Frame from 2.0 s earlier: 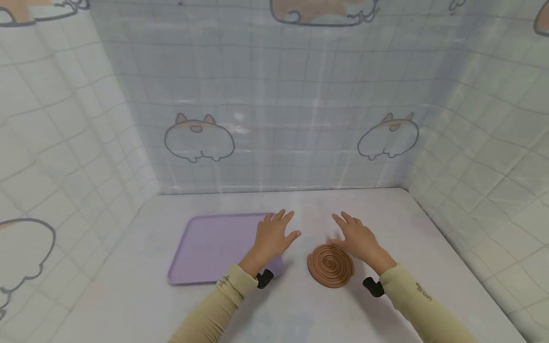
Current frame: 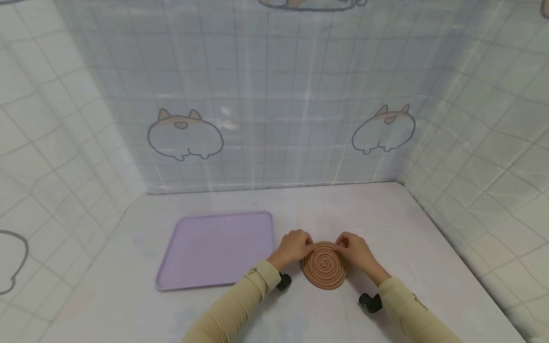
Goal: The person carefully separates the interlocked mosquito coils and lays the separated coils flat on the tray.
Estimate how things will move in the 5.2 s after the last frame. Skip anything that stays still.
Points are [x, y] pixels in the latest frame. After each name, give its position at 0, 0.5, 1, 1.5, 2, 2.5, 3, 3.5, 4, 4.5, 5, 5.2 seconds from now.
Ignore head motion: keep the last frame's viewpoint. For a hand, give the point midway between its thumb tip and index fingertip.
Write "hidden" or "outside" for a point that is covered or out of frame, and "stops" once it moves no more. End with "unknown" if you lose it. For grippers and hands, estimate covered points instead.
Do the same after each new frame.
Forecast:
brown spiral mosquito coil: [324, 264] [322, 262] [315, 250] [314, 214] [298, 205] [291, 201] [286, 198] [285, 199] [283, 201] [280, 202] stops
brown spiral mosquito coil: [324, 264] [322, 262] [315, 250] [314, 214] [298, 205] [293, 202] [286, 198] [287, 200] [285, 202] [283, 204] stops
left hand: [307, 249] [307, 248] [301, 235] [287, 223] [270, 209] [264, 207] [257, 205] [257, 206] [255, 205] stops
right hand: [329, 248] [327, 244] [326, 250] [324, 224] [311, 214] [308, 210] [302, 208] [299, 207] [297, 203] [294, 209] [290, 208] [288, 210]

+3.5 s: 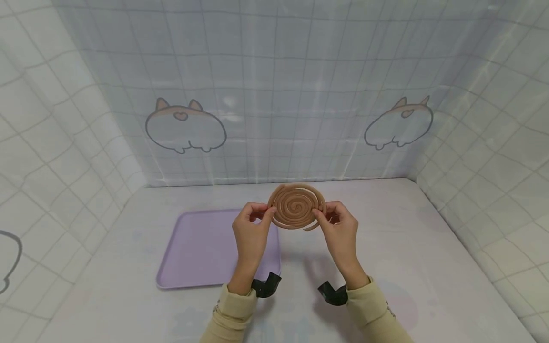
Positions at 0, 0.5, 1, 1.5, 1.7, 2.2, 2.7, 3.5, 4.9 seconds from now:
brown spiral mosquito coil: [296, 206] [295, 208] [291, 210] [290, 211] [288, 211] [287, 212] [288, 215] stops
brown spiral mosquito coil: [298, 207] [296, 209] [295, 212] [294, 213] [292, 213] [290, 215] [291, 218] stops
right hand: [310, 212] [308, 208] [304, 215] [301, 214] [299, 216] [292, 216] [288, 220] [281, 215] [283, 214]

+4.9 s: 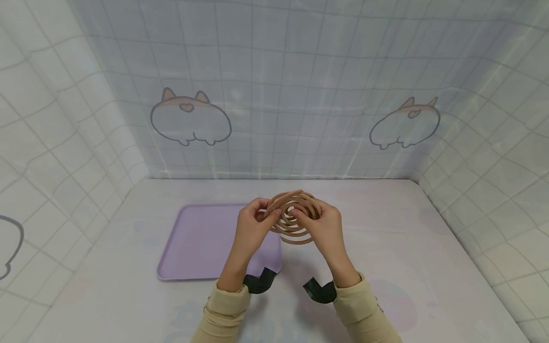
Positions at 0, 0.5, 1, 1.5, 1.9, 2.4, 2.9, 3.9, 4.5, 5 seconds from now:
left hand: [272, 210] [272, 208] [270, 208] [266, 205] [263, 205] [262, 206] [263, 208] [262, 207] [260, 206] [271, 207]
right hand: [287, 210] [288, 205] [289, 206] [290, 205] [290, 205] [289, 207] [294, 195] [286, 199] [289, 201] [284, 204]

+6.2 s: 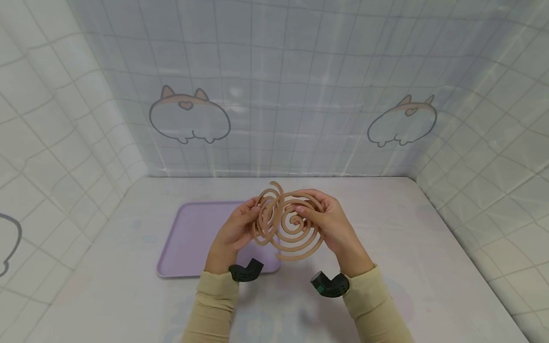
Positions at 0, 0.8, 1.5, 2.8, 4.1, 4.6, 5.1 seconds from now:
brown spiral mosquito coil: [269, 213] [262, 207] [259, 205] [211, 219] [203, 237] stops
brown spiral mosquito coil: [295, 224] [294, 215] [310, 211] [327, 209] [325, 213] [300, 220] [262, 232]
left hand: [255, 207] [243, 198] [238, 197] [196, 212] [201, 255] [202, 253] [210, 241]
right hand: [287, 201] [295, 212] [312, 206] [333, 204] [330, 209] [301, 216] [260, 227]

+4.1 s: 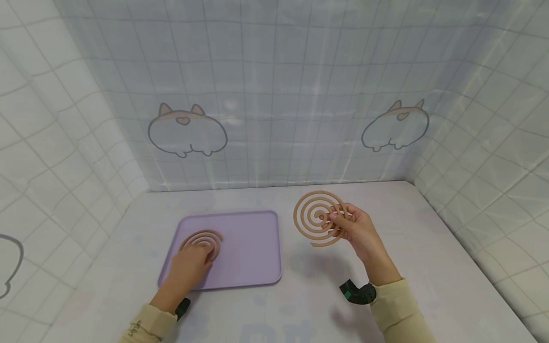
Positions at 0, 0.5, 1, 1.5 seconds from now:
brown spiral mosquito coil: [320, 217] [296, 226] [260, 240] [248, 250]
left hand: [200, 265] [201, 264] [209, 250] [210, 246]
right hand: [325, 213] [297, 222] [258, 235] [246, 242]

